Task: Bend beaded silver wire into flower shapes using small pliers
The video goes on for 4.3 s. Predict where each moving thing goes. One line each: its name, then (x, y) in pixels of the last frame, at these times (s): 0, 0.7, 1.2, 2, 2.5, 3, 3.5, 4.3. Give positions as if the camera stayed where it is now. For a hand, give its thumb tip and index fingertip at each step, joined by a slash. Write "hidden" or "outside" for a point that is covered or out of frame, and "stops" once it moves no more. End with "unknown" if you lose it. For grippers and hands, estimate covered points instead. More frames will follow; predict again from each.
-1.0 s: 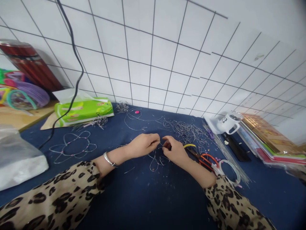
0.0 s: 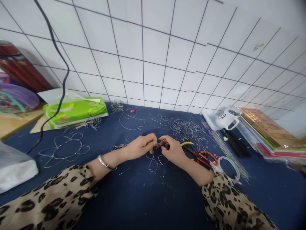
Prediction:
left hand: (156, 143)/(157, 145) (157, 146)/(157, 144) (157, 145)/(158, 144) (157, 143)/(158, 144) (158, 143)/(161, 143) (155, 143)/(156, 146) (159, 149)/(156, 152) (155, 144)/(156, 147)

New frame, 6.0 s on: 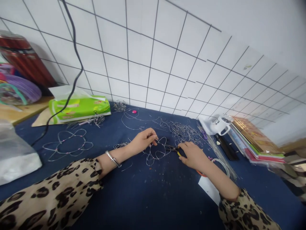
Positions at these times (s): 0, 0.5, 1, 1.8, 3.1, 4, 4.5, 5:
small yellow-handled pliers: (177, 150) (178, 149) (180, 144) (172, 150) (167, 145) (168, 145) stops
left hand: (156, 136)/(157, 138) (156, 135)/(155, 137) (155, 135)/(155, 137) (156, 134)/(156, 137) (159, 137)/(159, 138) stops
right hand: (180, 157)/(178, 147) (180, 155)/(179, 147) (181, 146)/(179, 144) (171, 151)/(168, 144) (170, 148)/(170, 145) (171, 149)/(171, 145) (172, 149)/(172, 145) (173, 149)/(173, 146)

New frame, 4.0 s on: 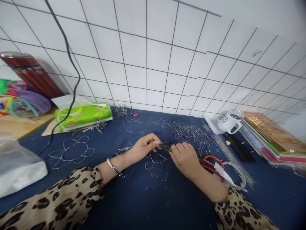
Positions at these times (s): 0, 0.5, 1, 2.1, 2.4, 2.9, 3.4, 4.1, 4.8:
small yellow-handled pliers: (169, 148) (169, 149) (171, 148) (170, 148) (171, 147) (171, 148) (171, 148) (171, 148) (178, 148)

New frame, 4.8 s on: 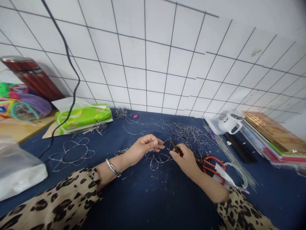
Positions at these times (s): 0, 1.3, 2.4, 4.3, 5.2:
beaded silver wire flower: (160, 155) (158, 157) (150, 159) (148, 161) (148, 161)
small yellow-handled pliers: (177, 149) (175, 152) (168, 155) (171, 155) (171, 154)
left hand: (158, 142)/(158, 144) (157, 140)/(158, 143) (152, 142)/(153, 141) (117, 149)/(119, 151) (125, 144)/(126, 146)
right hand: (173, 152)/(175, 152) (172, 155)/(171, 154) (168, 159)/(168, 157) (168, 157)/(165, 152) (167, 157)/(166, 152)

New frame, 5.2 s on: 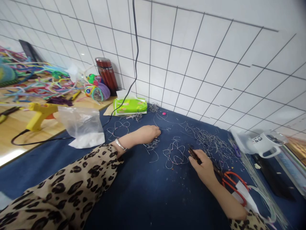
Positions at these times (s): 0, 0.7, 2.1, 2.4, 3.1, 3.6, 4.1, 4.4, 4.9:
left hand: (157, 136)/(157, 137) (154, 136)/(160, 135) (159, 137)/(157, 136) (160, 139)/(158, 139) (156, 140)/(161, 141) (154, 137)/(157, 139) (153, 136)/(152, 137) (153, 136)/(151, 136) (153, 134)/(156, 132)

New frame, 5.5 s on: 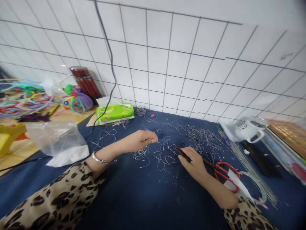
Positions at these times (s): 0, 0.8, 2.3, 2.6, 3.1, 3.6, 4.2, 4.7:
small yellow-handled pliers: (185, 155) (187, 153) (193, 150) (191, 150) (197, 148) (196, 153) (192, 150) (191, 149)
short silver wire piece: hidden (179, 151) (184, 150) (183, 152) (185, 147) (184, 149) (182, 151) (182, 150)
left hand: (155, 140)/(158, 143) (177, 148)/(179, 150) (176, 148)/(181, 154) (175, 149)/(181, 156) (182, 146)/(183, 149) (183, 149)/(180, 152) (182, 147)/(180, 150) (183, 147)/(180, 149)
right hand: (182, 156)/(179, 152) (182, 154)/(182, 154) (189, 150)/(187, 154) (188, 152)/(185, 155) (191, 150)/(190, 154) (190, 151)/(189, 155) (186, 152)/(185, 156) (186, 152)/(184, 156)

